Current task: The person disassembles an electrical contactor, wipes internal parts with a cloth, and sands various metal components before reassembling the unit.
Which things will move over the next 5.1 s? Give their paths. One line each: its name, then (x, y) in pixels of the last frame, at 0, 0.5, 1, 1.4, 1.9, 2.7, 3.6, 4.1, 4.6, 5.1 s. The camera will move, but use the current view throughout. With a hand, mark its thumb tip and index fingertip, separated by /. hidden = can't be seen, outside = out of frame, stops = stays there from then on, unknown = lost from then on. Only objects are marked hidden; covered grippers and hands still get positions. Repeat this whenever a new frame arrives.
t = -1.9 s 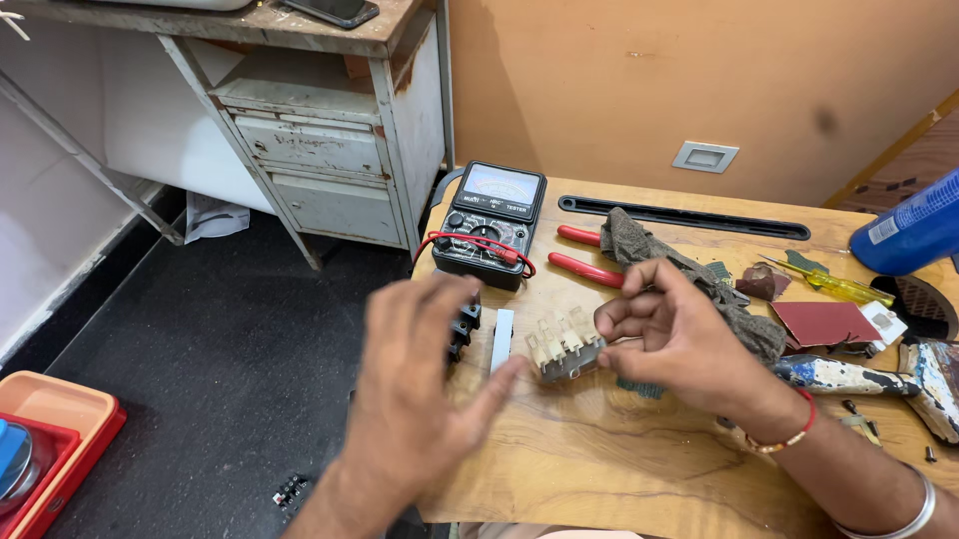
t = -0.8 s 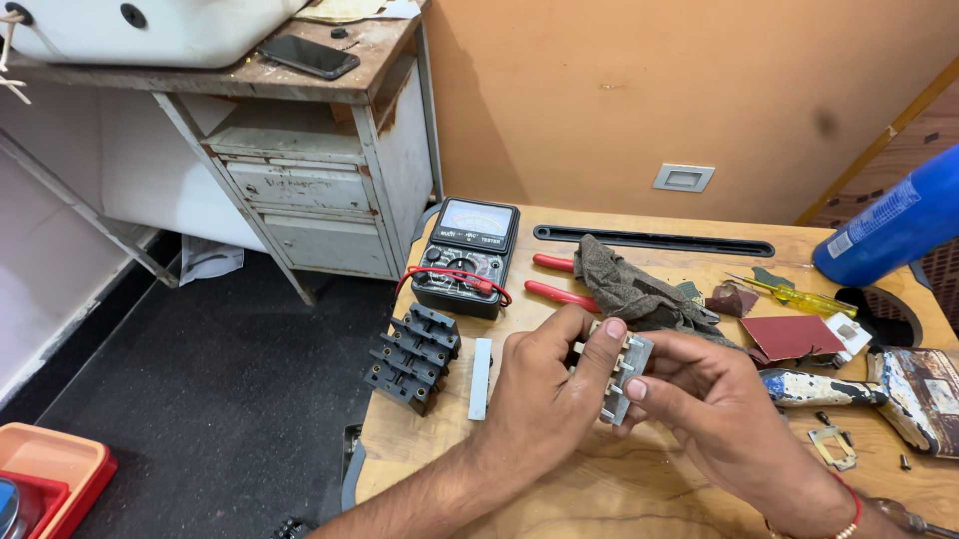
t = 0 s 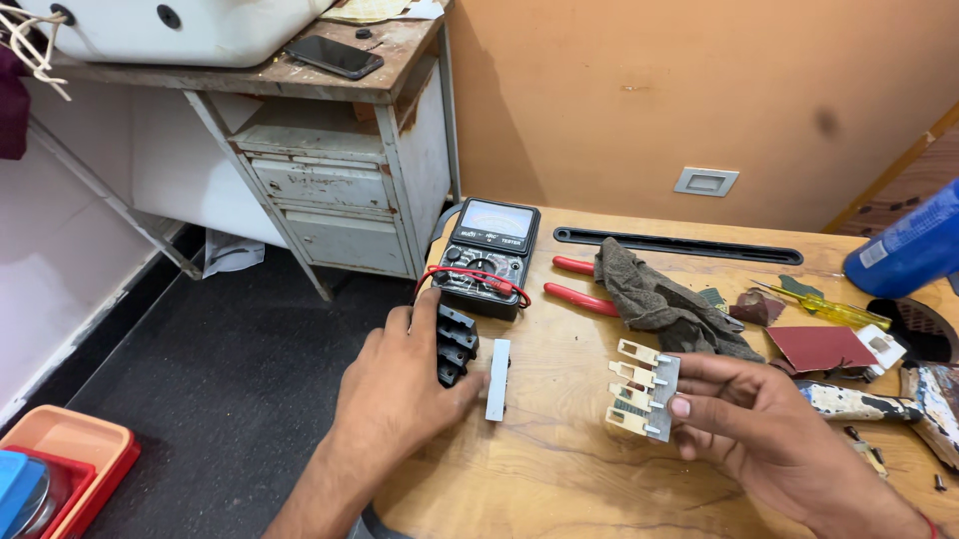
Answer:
cream contact carrier with metal core: (644, 391) (659, 397) (668, 404) (647, 419) (637, 413) (621, 414) (623, 412) (620, 415) (616, 409) (608, 400)
black contactor housing: (450, 341) (503, 358) (580, 387) (584, 399) (584, 399) (576, 397) (572, 394) (579, 400) (577, 394) (568, 390)
left hand: (478, 380)/(425, 286) (478, 318)/(517, 306) (528, 343)/(600, 338) (549, 364)/(599, 320) (547, 363)/(605, 316) (529, 357)/(611, 314) (526, 361)/(603, 307) (532, 372)/(603, 309) (531, 359)/(606, 310) (526, 358)/(591, 311)
right hand: (681, 403)/(656, 371) (706, 435)/(678, 367) (712, 458)/(703, 367) (682, 459)/(676, 380) (654, 446)/(659, 383) (649, 451)/(654, 394) (643, 451)/(658, 392) (630, 452)/(649, 398) (629, 432)/(648, 392) (623, 421)/(639, 383)

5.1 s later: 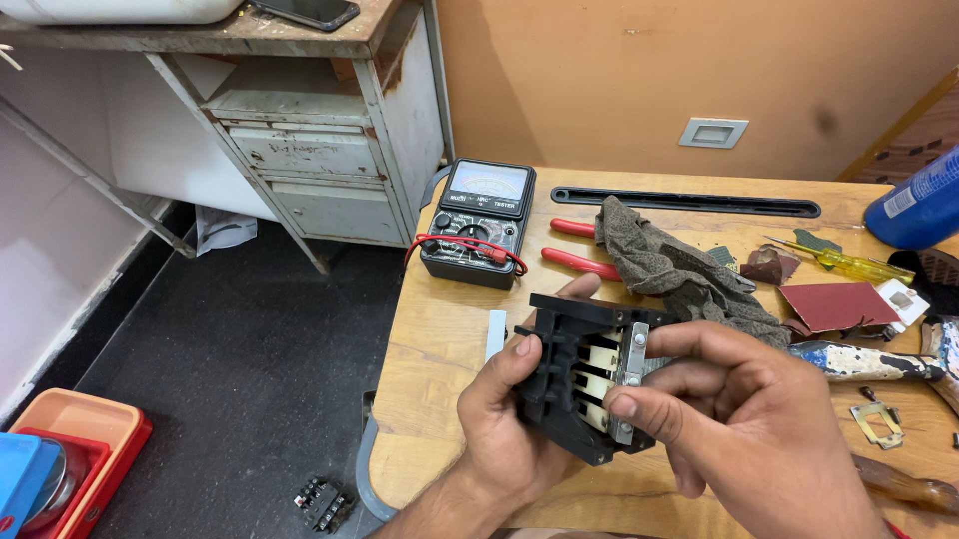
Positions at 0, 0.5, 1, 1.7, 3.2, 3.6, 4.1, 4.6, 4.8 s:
right hand: (632, 401)/(647, 359) (640, 414)/(648, 359) (624, 415)/(643, 360) (625, 412)/(634, 358) (633, 398)/(618, 347) (634, 406)/(625, 367) (631, 404)/(626, 359) (640, 414)/(641, 355) (640, 415)/(635, 361)

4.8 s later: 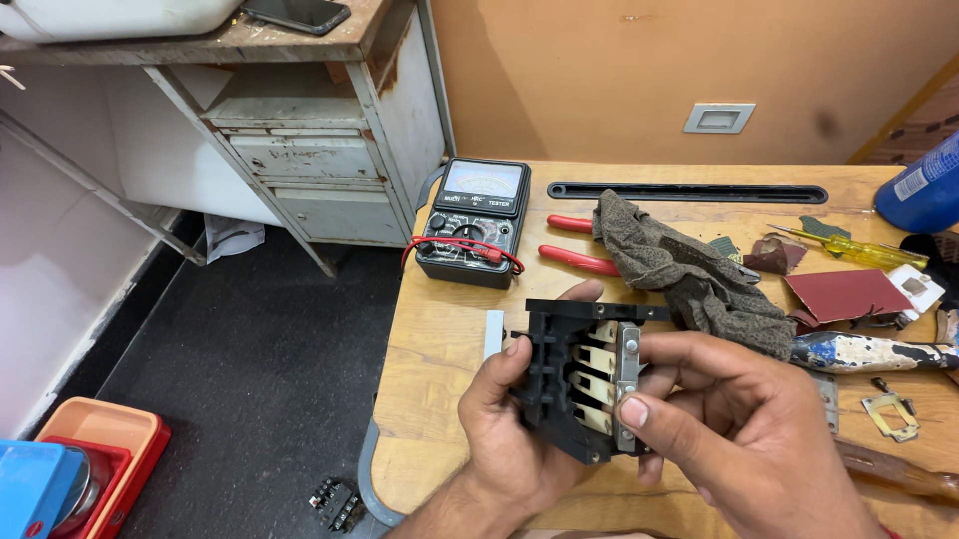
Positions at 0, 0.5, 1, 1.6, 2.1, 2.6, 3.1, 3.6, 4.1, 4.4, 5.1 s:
left hand: (511, 343)/(597, 287) (515, 354)/(590, 288) (514, 353)/(597, 294) (509, 356)/(583, 292) (514, 357)/(577, 289) (515, 358)/(580, 293) (509, 359)/(583, 294) (507, 363)/(586, 294) (513, 348)/(585, 294) stops
right hand: (638, 414)/(633, 359) (637, 419)/(639, 373) (639, 419)/(639, 377) (635, 418)/(642, 376) (633, 422)/(633, 378) (630, 425)/(632, 380) (630, 419)/(621, 370) (632, 425)/(622, 375) (640, 410)/(626, 351) (636, 412)/(625, 350) (626, 409)/(618, 351)

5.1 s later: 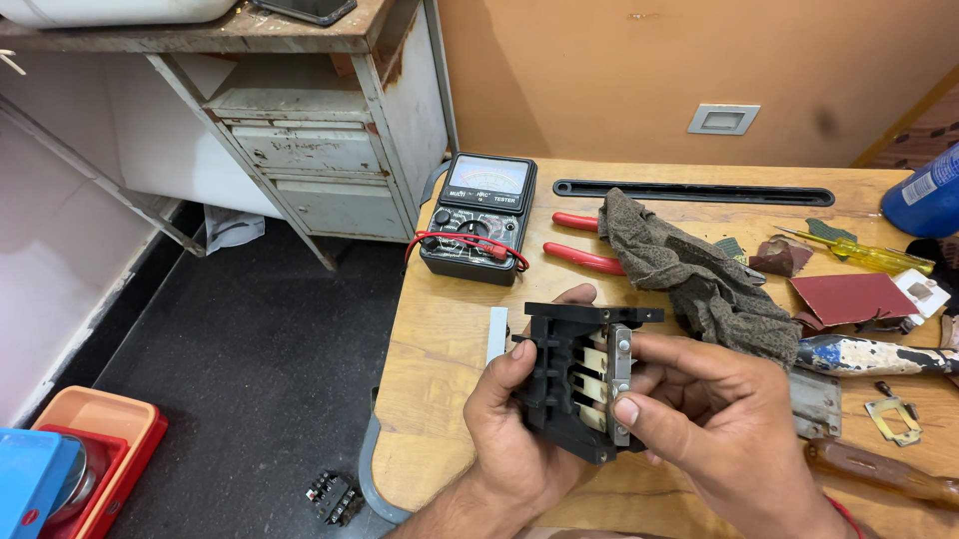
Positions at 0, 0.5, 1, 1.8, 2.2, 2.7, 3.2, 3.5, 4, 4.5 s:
cream contact carrier with metal core: (607, 383) (608, 383) (611, 386) (624, 404) (627, 423) (628, 398) (627, 370) (626, 367) (620, 363) (627, 352)
black contactor housing: (568, 379) (570, 378) (574, 381) (588, 386) (596, 392) (599, 375) (597, 356) (596, 355) stops
left hand: (515, 346)/(587, 294) (517, 344)/(593, 296) (524, 350)/(600, 295) (530, 364)/(600, 284) (531, 368)/(611, 290) (543, 334)/(617, 297) (567, 362)/(603, 302) (566, 359)/(598, 304) (567, 364)/(586, 291) (593, 362)/(577, 299)
right hand: (632, 409)/(624, 350) (632, 408)/(628, 348) (636, 405)/(628, 351) (649, 439)/(651, 374) (654, 460)/(662, 386) (653, 427)/(651, 375) (652, 400)/(653, 350) (647, 394)/(652, 345) (644, 387)/(640, 337) (653, 371)/(643, 341)

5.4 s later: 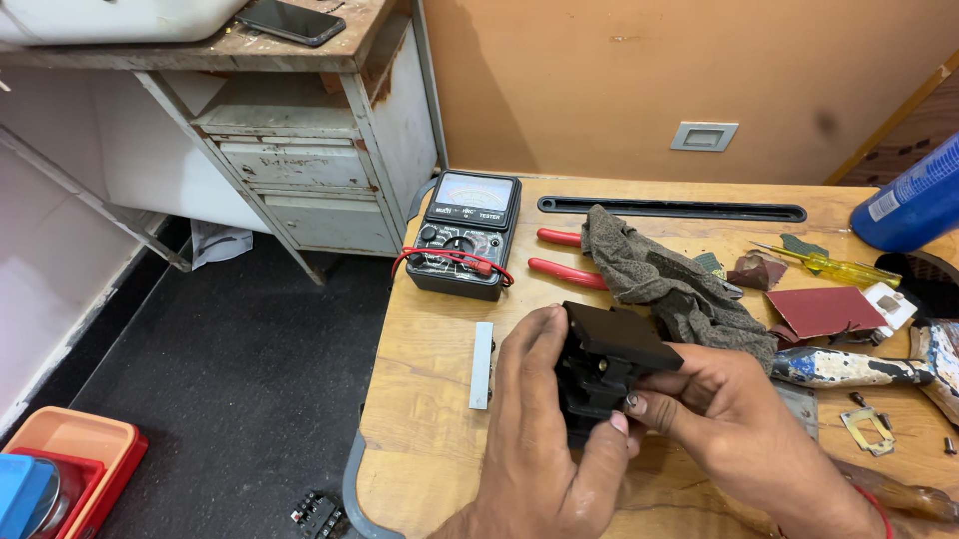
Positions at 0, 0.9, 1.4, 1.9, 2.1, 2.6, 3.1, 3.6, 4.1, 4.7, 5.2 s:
cream contact carrier with metal core: (629, 400) (580, 379) (634, 387) (632, 379) (632, 380) (632, 377) (565, 369) (568, 366) (601, 405) (611, 391) (618, 381)
black contactor housing: (604, 371) (605, 382) (606, 385) (604, 375) (603, 376) (601, 376) (609, 385) (614, 399) (610, 399) (618, 406) (618, 372)
left hand: (605, 420)/(547, 317) (653, 443)/(551, 319) (619, 417)/(570, 322) (616, 405)/(568, 315) (617, 408)/(567, 310) (604, 402)/(564, 312) (620, 426)/(567, 317) (600, 419)/(551, 307) (559, 391)/(581, 347) (596, 411)/(588, 347) (593, 400)/(554, 332)
right hand: (627, 402)/(616, 380) (646, 407)/(622, 375) (645, 401)/(640, 385) (647, 391)/(634, 375) (642, 395)/(633, 376) (637, 398)/(630, 379) (641, 400)/(643, 395) (628, 395)/(660, 356) (618, 408)/(621, 327) (628, 418)/(630, 334) (623, 391)/(652, 325)

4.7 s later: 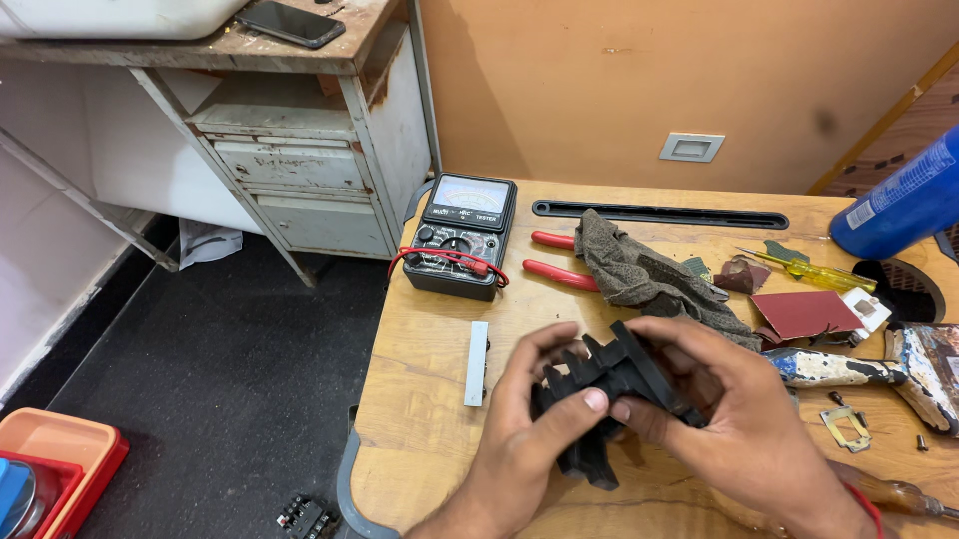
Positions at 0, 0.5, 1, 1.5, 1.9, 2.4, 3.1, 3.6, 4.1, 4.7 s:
cream contact carrier with metal core: (605, 383) (612, 374) (374, 312) (401, 314) stops
black contactor housing: (611, 398) (612, 366) (385, 340) (413, 338) stops
dirty grey-brown cloth: (653, 283) (653, 283) (653, 283) (653, 283) (654, 306) (658, 291) (672, 371) (688, 368) (642, 311) (718, 326)
left hand: (591, 401)/(583, 342) (588, 392)/(552, 325) (380, 360)/(336, 309) (404, 358)/(370, 315) (414, 363)/(366, 311) (415, 368)/(360, 310) (641, 373)/(620, 294) (672, 371)/(667, 339) (727, 390)/(650, 280) (649, 333)/(587, 235)
right hand: (620, 410)/(624, 330) (616, 385)/(645, 322) (650, 425)/(636, 362) (659, 438)/(652, 409) (693, 379)/(691, 301) (725, 287)/(711, 277) (698, 342)/(709, 327) (720, 272)/(731, 285) (665, 312)/(603, 266) (740, 248)/(699, 274)

